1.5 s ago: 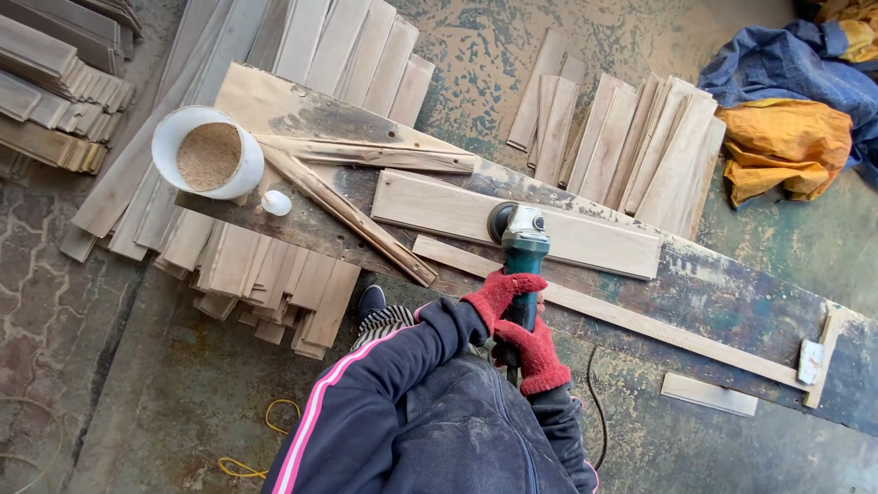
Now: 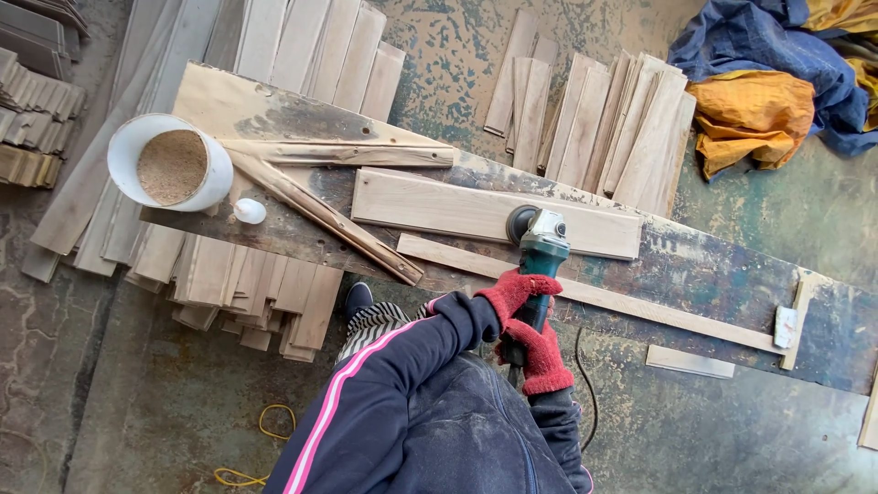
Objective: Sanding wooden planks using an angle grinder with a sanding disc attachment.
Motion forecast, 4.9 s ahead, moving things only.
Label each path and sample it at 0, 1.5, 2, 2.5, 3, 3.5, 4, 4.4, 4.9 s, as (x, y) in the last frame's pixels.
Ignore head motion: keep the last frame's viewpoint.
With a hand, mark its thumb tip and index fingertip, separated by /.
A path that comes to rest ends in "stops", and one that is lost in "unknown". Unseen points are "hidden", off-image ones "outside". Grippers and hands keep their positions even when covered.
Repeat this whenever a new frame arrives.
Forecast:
teal angle grinder with sanding disc: (540, 257) (512, 230) (433, 225) (396, 230) (456, 224) (553, 237) (520, 229) (443, 226) (397, 241)
left hand: (555, 288)/(545, 280) (532, 261)/(523, 257) (462, 247)/(456, 243) (430, 244)/(422, 242) (483, 247)/(474, 242) (568, 262)/(559, 257) (539, 256)/(529, 251) (468, 250)/(462, 245) (433, 260)/(427, 254)
right hand: (498, 324)/(511, 322) (482, 303)/(496, 300) (428, 305)/(445, 297) (399, 308)/(415, 299) (446, 301)/(461, 295) (526, 297)/(533, 299) (497, 295)/(507, 295) (434, 302)/(449, 297) (401, 320)/(417, 309)

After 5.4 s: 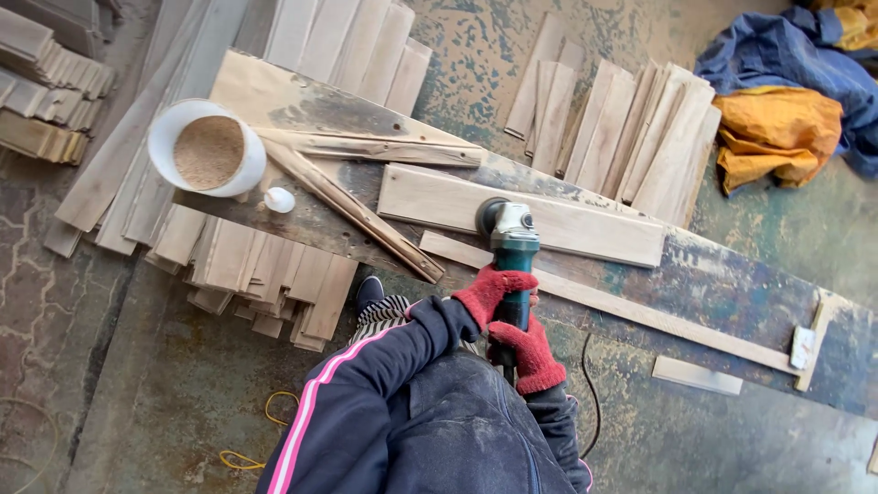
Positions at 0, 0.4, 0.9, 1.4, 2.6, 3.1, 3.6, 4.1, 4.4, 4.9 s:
teal angle grinder with sanding disc: (513, 254) (493, 246) (421, 242) (511, 256) (484, 247) (439, 246) (534, 264) (575, 267) (518, 255) (488, 240)
left hand: (531, 282)/(523, 272) (517, 270)/(507, 265) (454, 251)/(445, 249) (530, 278)/(520, 271) (503, 269)/(495, 263) (469, 256)/(464, 254) (556, 282)/(545, 276) (593, 291)/(579, 282) (543, 269)/(535, 269) (509, 252)/(511, 256)
right hand: (486, 328)/(499, 322) (476, 324)/(490, 317) (424, 321)/(439, 304) (487, 312)/(497, 320) (456, 308)/(469, 313) (429, 313)/(445, 308) (517, 322)/(525, 324) (560, 322)/(564, 326) (513, 315)/(520, 316) (488, 309)/(493, 299)

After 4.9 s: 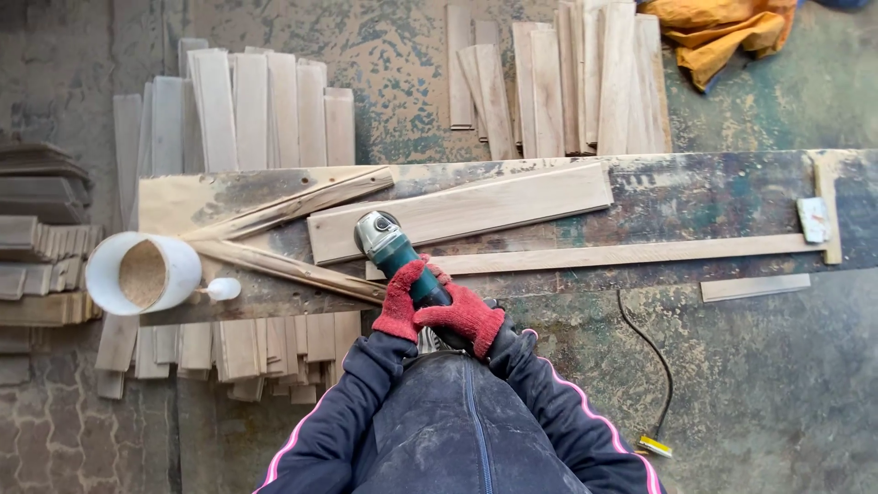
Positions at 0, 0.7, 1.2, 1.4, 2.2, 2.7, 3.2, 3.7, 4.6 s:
teal angle grinder with sanding disc: (394, 255) (511, 221) (437, 231) (480, 225) (477, 243) (382, 262) (492, 269) (649, 301) (789, 224)
left hand: (420, 258)/(430, 260) (536, 229)/(537, 238) (468, 231)/(470, 236) (505, 228)/(510, 233) (506, 256)/(498, 255) (410, 269)/(421, 266) (529, 301)/(546, 263) (670, 328)/(679, 298) (443, 297)/(441, 293)
right hand: (407, 322)/(424, 308) (511, 280)/(521, 282) (457, 291)/(469, 285) (491, 280)/(503, 281) (476, 312)/(491, 308) (409, 329)/(419, 314) (517, 369)/(489, 309) (702, 386)/(661, 334) (765, 246)/(798, 249)

